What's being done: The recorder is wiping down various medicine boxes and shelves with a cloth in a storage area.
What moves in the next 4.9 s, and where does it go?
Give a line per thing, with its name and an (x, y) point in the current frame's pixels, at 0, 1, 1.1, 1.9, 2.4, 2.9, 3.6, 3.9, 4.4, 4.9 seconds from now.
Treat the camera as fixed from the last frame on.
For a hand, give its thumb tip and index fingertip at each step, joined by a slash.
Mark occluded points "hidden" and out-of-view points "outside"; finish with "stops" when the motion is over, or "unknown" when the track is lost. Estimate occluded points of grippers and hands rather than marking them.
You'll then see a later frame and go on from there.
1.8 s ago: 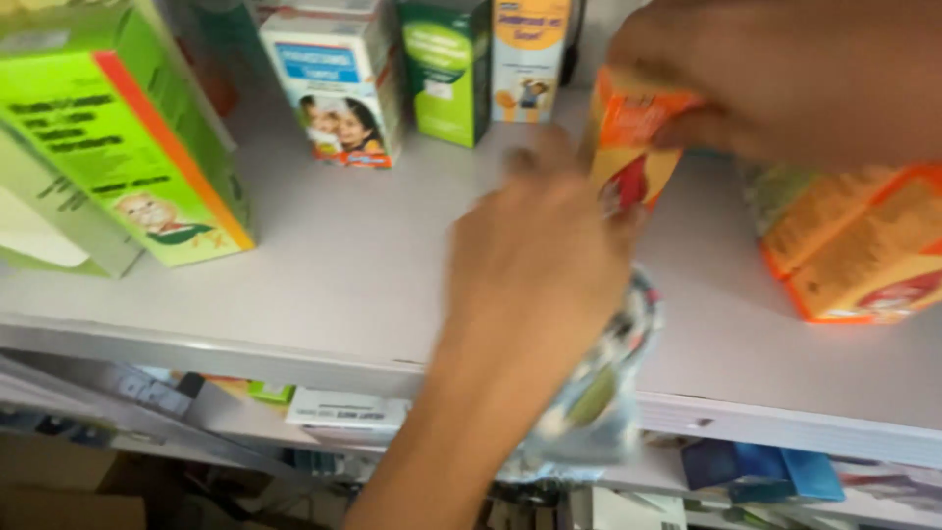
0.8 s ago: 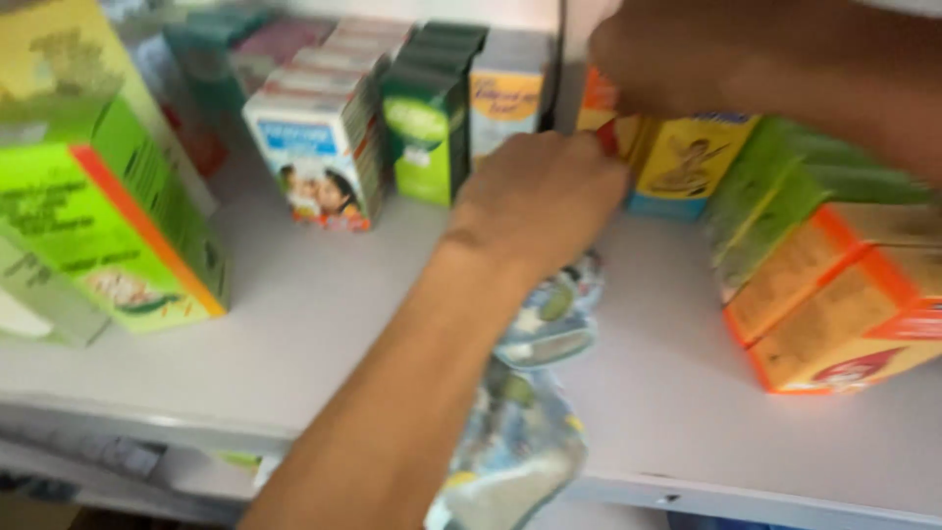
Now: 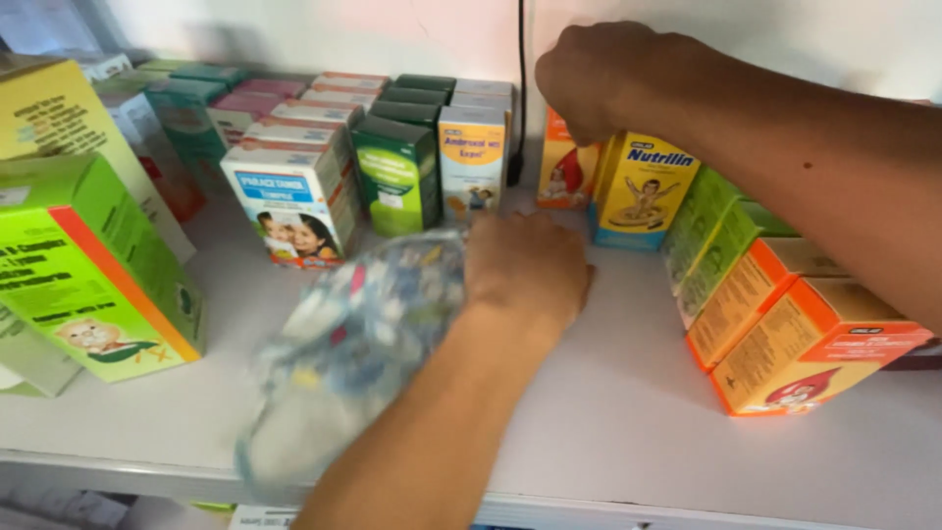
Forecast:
blue patterned cloth: (361, 346) (343, 345) (346, 352) (302, 419) stops
orange box with red drop: (568, 165) (572, 154) (573, 157) (593, 119) stops
orange box with red drop: (817, 350) (817, 350) (817, 350) (909, 402) (807, 389) (591, 175) (577, 172) (599, 176) (633, 172) (633, 172)
orange box with red drop: (751, 299) (751, 299) (751, 299) (751, 299) (751, 299) (751, 299) (751, 299) (751, 299) (751, 299) (708, 390)
left hand: (580, 265)/(555, 249) (533, 249)/(535, 247) (535, 250)/(538, 249) (918, 524)/(814, 478) (738, 480)/(697, 442) (589, 294)/(537, 190) (581, 262)/(553, 193) (584, 247)/(561, 181) (840, 524)/(756, 374) outside/(651, 378)
right hand: (586, 136)/(575, 101) (584, 136)/(584, 95) (594, 140)/(596, 95) outside (839, 435)/(820, 326) (622, 200)/(636, 154) (601, 167)/(606, 126) (624, 141)/(622, 81) (922, 429)/(929, 306) (774, 380)/(734, 271)

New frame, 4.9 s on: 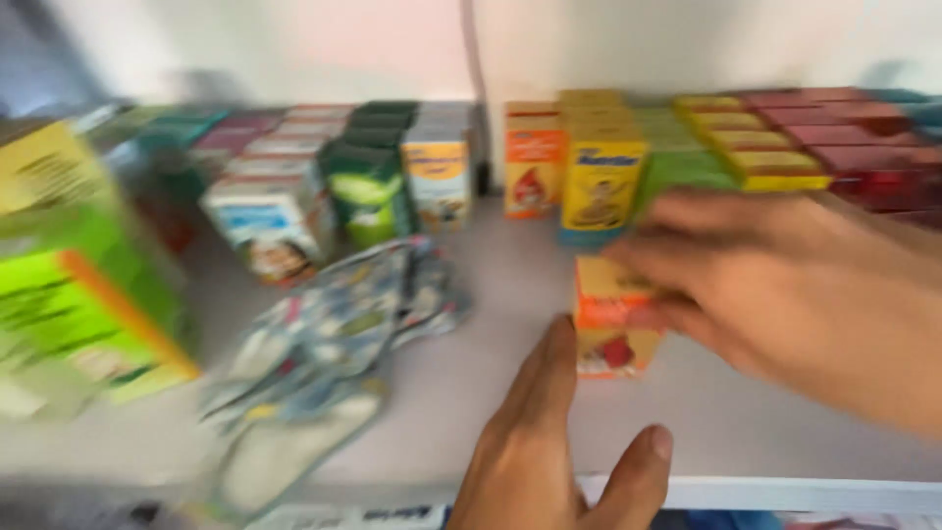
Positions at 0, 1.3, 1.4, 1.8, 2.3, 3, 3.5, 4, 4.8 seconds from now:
blue patterned cloth: (324, 361) (324, 361) (324, 361) (324, 361) (324, 361) (218, 431) (218, 452) (508, 464) (534, 462)
orange box with red drop: (615, 317) (587, 185) stops
light blue Ambroxol box: (439, 180) (439, 180) (439, 180) (439, 180) (435, 180) (488, 297) (551, 368) (869, 434) (893, 386)
pair of light blue Ambroxol boxes: (445, 119) (445, 119) (445, 119) (445, 119) (431, 120) (451, 243) (510, 284) (822, 339) (870, 281)
left hand: (651, 424)/(563, 303) (490, 253)/(478, 234) (473, 266)/(453, 235) (486, 281)/(440, 237) (480, 285)/(441, 253) (515, 345)/(361, 200) (543, 435)/(457, 282) (824, 467)/(671, 301) (883, 473)/(695, 291)
right hand: (651, 296)/(617, 218) (552, 161)/(557, 112) (553, 144)/(558, 90) (476, 180)/(451, 88) (454, 198)/(451, 104) (515, 326)/(437, 200) (539, 417)/(548, 223) (792, 444)/(796, 316) (905, 418)/outside

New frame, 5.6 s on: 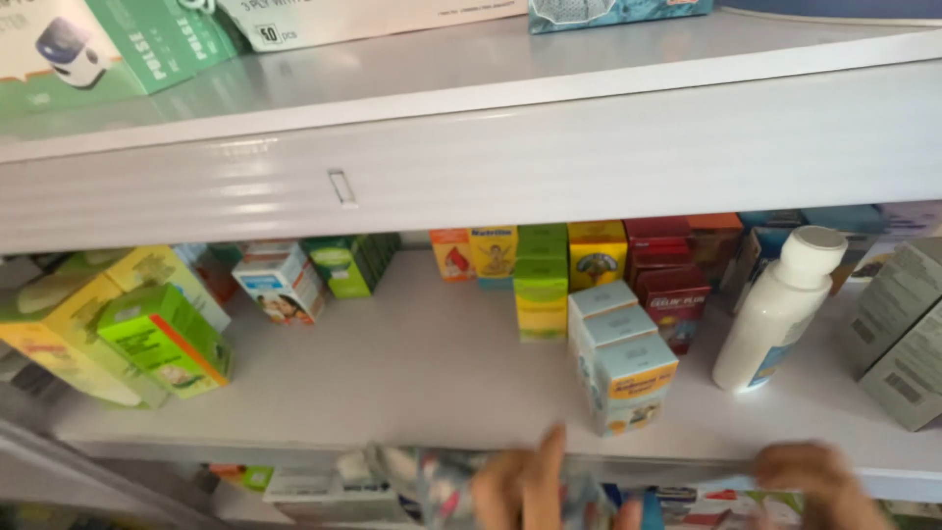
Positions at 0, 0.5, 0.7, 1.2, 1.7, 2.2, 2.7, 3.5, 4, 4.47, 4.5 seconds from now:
blue patterned cloth: (442, 489) outside outside outside (786, 512) (665, 461) (707, 479) outside outside outside outside
light blue Ambroxol box: (633, 386) (633, 386) (633, 386) (633, 386) (633, 386) (631, 406) (674, 455) outside outside outside outside
left hand: (639, 487)/(539, 405) outside/(662, 524) outside outside (661, 493)/(640, 473) (638, 436)/(569, 400) (722, 469)/(643, 406) outside outside outside outside

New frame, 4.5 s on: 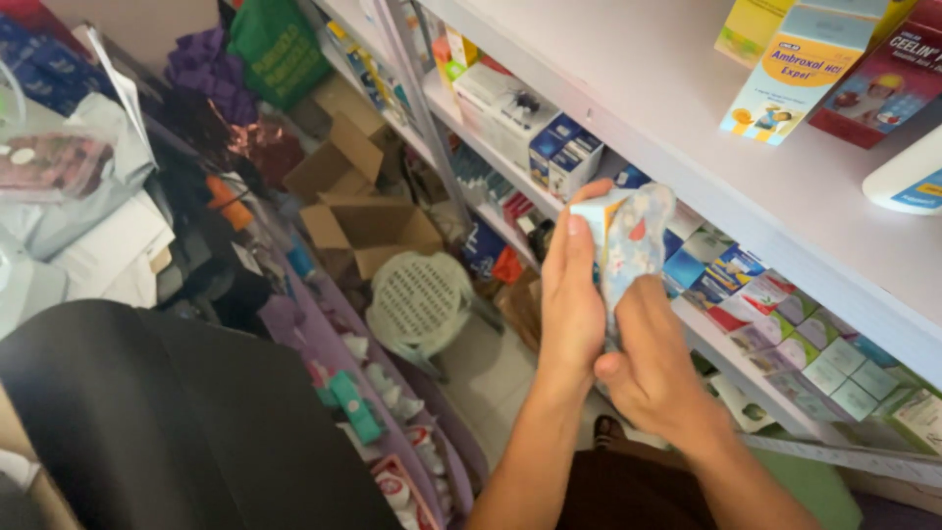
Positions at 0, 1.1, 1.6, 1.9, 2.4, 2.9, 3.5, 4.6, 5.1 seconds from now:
blue patterned cloth: (639, 243) (691, 310) (718, 273) (721, 281) (715, 320) (717, 251) (641, 329) (670, 263) (680, 277)
light blue Ambroxol box: (598, 236) (659, 275) (665, 296) (673, 310) (677, 270) (663, 283) (621, 259) (635, 282) (628, 282)
left hand: (573, 219)/(610, 189) (695, 282)/(674, 222) (702, 319)/(692, 242) (693, 326)/(691, 258) (652, 228)/(676, 203) (637, 227)/(658, 201) (574, 227)/(607, 207) (601, 255)/(632, 205) (578, 241)/(636, 205)
right hand: (603, 365)/(607, 266) (731, 317)/(713, 241) (717, 324)/(718, 307) (738, 316)/(733, 297) (729, 355)/(734, 299) (707, 359)/(712, 240) (662, 415)/(667, 303) (657, 347)/(677, 245) (659, 326)/(682, 257)

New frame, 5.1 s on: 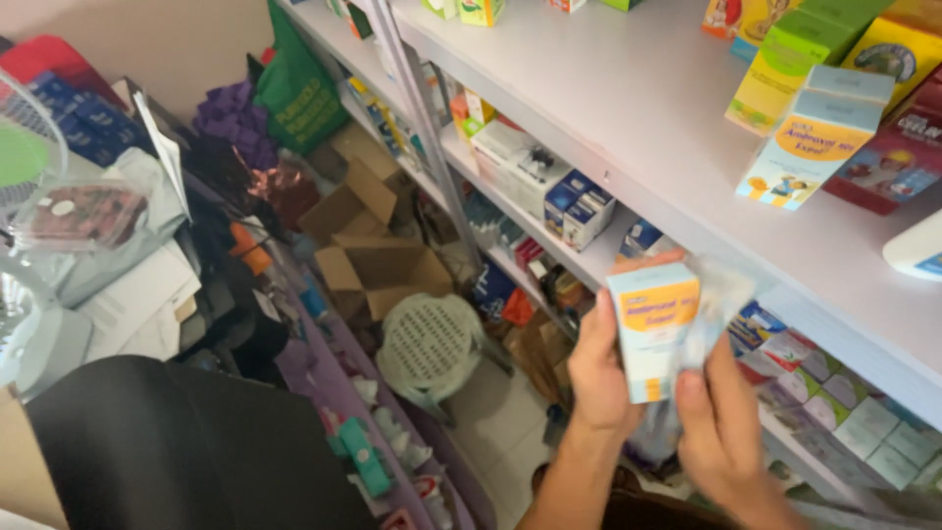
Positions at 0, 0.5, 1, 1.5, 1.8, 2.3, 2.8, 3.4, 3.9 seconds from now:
blue patterned cloth: (706, 327) (686, 320) (700, 321) (699, 327) (702, 341) (746, 315) (702, 329) (687, 329) (717, 345)
light blue Ambroxol box: (655, 331) (635, 274) (653, 289) (658, 293) (665, 296) (694, 316) (676, 296) (665, 290) (667, 299)
left hand: (607, 292)/(661, 259) (632, 260)/(621, 215) (639, 265)/(637, 230) (640, 266)/(642, 231) (643, 265)/(652, 234) (680, 277)/(697, 252) (659, 269)/(677, 244) (639, 269)/(648, 242) (659, 279)/(637, 239)
right hand: (688, 374)/(707, 307) (669, 371)/(684, 324) (657, 418)/(698, 301) (638, 419)/(694, 317) (659, 429)/(698, 335) (719, 413)/(745, 308) (729, 384)/(707, 300) (675, 412)/(684, 311) (684, 444)/(695, 332)

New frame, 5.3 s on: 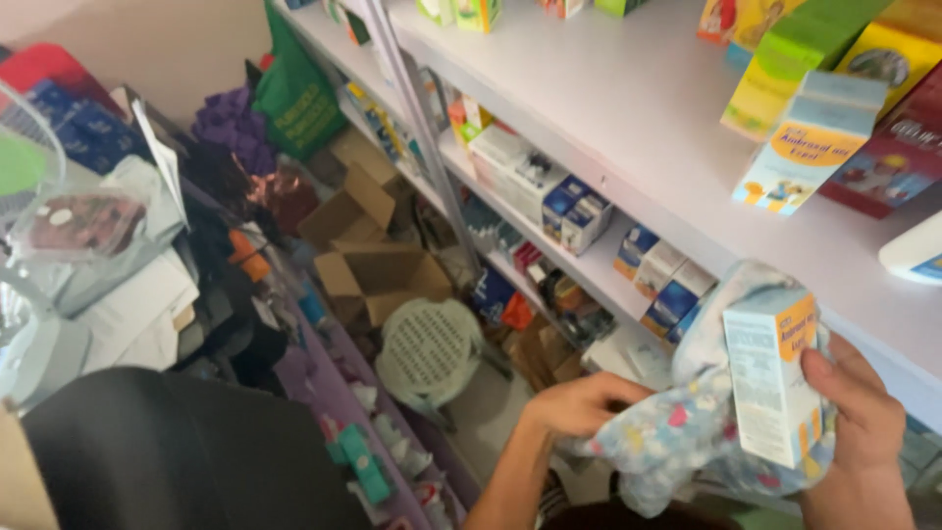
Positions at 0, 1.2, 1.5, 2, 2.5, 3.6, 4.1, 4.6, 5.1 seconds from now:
blue patterned cloth: (684, 420) (672, 375) (660, 368) (700, 392) (688, 401) (659, 484) (677, 459) (661, 455) (699, 468)
light blue Ambroxol box: (774, 375) (704, 338) (696, 346) (756, 343) (722, 335) (676, 422) (732, 401) (724, 392) (745, 376)
left hand: (642, 430)/(669, 407) (683, 379)/(664, 315) (674, 356)/(667, 292) (707, 405)/(706, 341) (700, 432)/(673, 355) (621, 371)/(663, 360) (650, 372)/(690, 350) (612, 370)/(675, 340) (610, 369)/(674, 336)
right hand: (817, 354)/(771, 322) (695, 339)/(715, 287) (694, 355)/(710, 301) (749, 343)/(763, 296) (711, 354)/(729, 301) (636, 417)/(696, 433) (731, 381)/(806, 399) (731, 373)/(796, 380) (771, 354)/(836, 379)

